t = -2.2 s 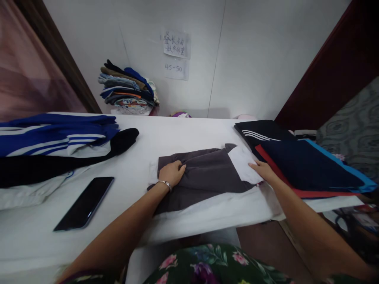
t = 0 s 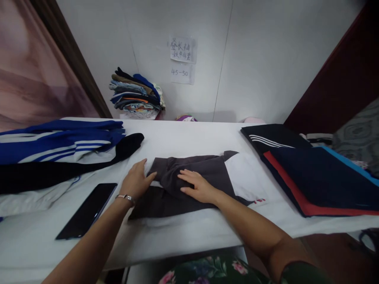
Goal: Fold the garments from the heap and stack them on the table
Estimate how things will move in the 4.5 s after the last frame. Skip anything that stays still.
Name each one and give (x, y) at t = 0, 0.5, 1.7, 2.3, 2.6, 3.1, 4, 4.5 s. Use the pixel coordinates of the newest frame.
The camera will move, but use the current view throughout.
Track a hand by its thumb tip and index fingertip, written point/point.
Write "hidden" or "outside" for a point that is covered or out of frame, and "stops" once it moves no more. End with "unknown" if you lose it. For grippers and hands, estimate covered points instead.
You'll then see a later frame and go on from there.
white printed sweatshirt with dark gray sleeves: (197, 186) (199, 185) (200, 179) (201, 187) (201, 188) (201, 184) (201, 182) (200, 180)
left hand: (157, 172)/(149, 160) (223, 159)/(219, 158) (240, 177)/(240, 179) (228, 161)/(224, 160) (225, 161)/(220, 161) (217, 165)/(210, 166) (212, 160)/(205, 163) (207, 166)/(205, 162)
right hand: (183, 190)/(177, 177) (241, 153)/(237, 149) (247, 171)/(239, 165) (236, 160)/(234, 160) (228, 152)/(228, 149) (236, 154)/(236, 156) (254, 181)/(255, 173) (255, 178)/(253, 167)

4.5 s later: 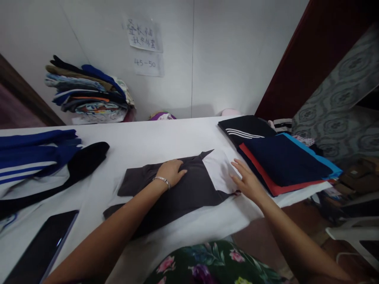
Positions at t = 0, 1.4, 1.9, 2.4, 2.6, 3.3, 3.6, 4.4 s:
left hand: (186, 170)/(184, 165) (127, 178)/(120, 181) (135, 177)/(122, 170) (127, 177)/(119, 176) (117, 196)/(110, 192) (112, 232)/(110, 216) (118, 207)/(111, 197) (131, 186)/(119, 181)
right hand: (232, 175)/(230, 163) (207, 172)/(207, 164) (207, 171)/(207, 164) (207, 171)/(208, 164) (208, 171)/(208, 164) (208, 172)/(207, 165) (207, 173)/(207, 165) (187, 177)/(187, 164)

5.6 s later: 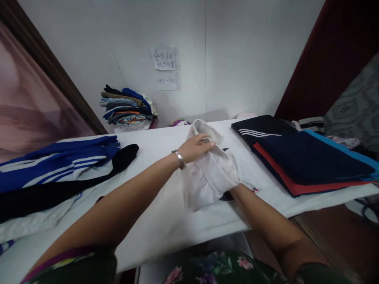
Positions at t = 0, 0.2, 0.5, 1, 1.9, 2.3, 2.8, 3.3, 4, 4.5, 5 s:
white printed sweatshirt with dark gray sleeves: (213, 172) (223, 169) (225, 174) (227, 172) (223, 179) (224, 180) (223, 175) (221, 173) (206, 174) stops
left hand: (214, 144)/(211, 139) (235, 146)/(231, 131) (251, 165)/(247, 152) (256, 163)/(251, 156) (226, 151)/(222, 150) (226, 151)/(223, 151) (203, 154)/(196, 153) unknown

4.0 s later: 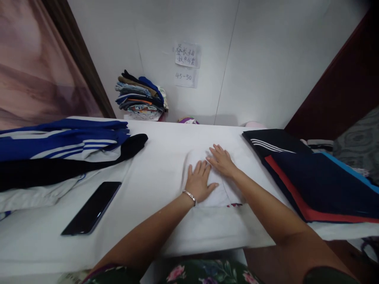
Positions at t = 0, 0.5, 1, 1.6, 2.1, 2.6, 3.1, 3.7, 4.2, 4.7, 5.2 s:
white printed sweatshirt with dark gray sleeves: (214, 178) (214, 178) (212, 177) (212, 177) (216, 156) (213, 176) (210, 179) (213, 175) (212, 177) stops
left hand: (216, 182)/(209, 165) (217, 187)/(212, 169) (184, 169)/(186, 165) (189, 178)/(196, 166) (194, 148)/(193, 142) (195, 156)/(190, 152) (213, 181)/(212, 164) (214, 199)/(217, 180) (204, 191)/(212, 186) (198, 200)/(209, 196) (199, 202)/(209, 198)
right hand: (208, 160)/(210, 151) (223, 155)/(221, 158) (245, 168)/(244, 162) (238, 185)/(230, 173) (239, 157)/(233, 153) (230, 156)/(228, 156) (215, 171)/(216, 161) (237, 195)/(237, 177) (238, 197)/(237, 177) (241, 196)/(231, 174) (209, 163)/(209, 158)

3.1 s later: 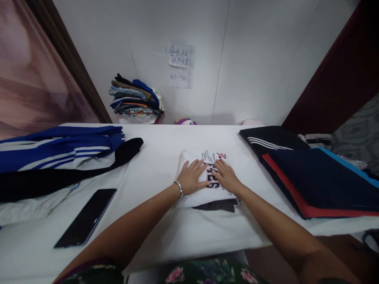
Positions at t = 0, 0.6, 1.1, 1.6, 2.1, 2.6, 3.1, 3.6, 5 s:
left hand: (210, 183)/(208, 165) (211, 201)/(214, 181) (200, 193)/(209, 188) (195, 203)/(206, 198) (196, 205)/(206, 200) (204, 168)/(202, 161) (190, 164)/(183, 162) (189, 165)/(181, 163) (186, 166)/(182, 162)
right hand: (212, 172)/(212, 162) (234, 195)/(234, 176) (236, 197)/(233, 177) (238, 196)/(227, 174) (206, 164)/(205, 159) (215, 162)/(215, 158) (221, 164)/(225, 158) (227, 169)/(223, 174) (223, 174)/(218, 170)

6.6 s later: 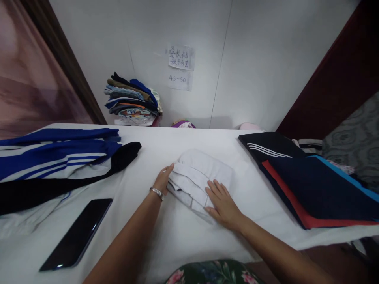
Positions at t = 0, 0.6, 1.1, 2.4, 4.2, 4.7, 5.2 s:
white printed sweatshirt with dark gray sleeves: (200, 181) (200, 182) (211, 186) (221, 190) hidden (272, 137) (275, 139)
left hand: (176, 162)/(178, 165) (184, 167)/(182, 170) (223, 205)/(225, 208) (212, 179)/(215, 188) unknown
right hand: (208, 208)/(204, 189) (226, 200)/(227, 188) (233, 162)/(225, 153) (247, 206)/(229, 206) unknown

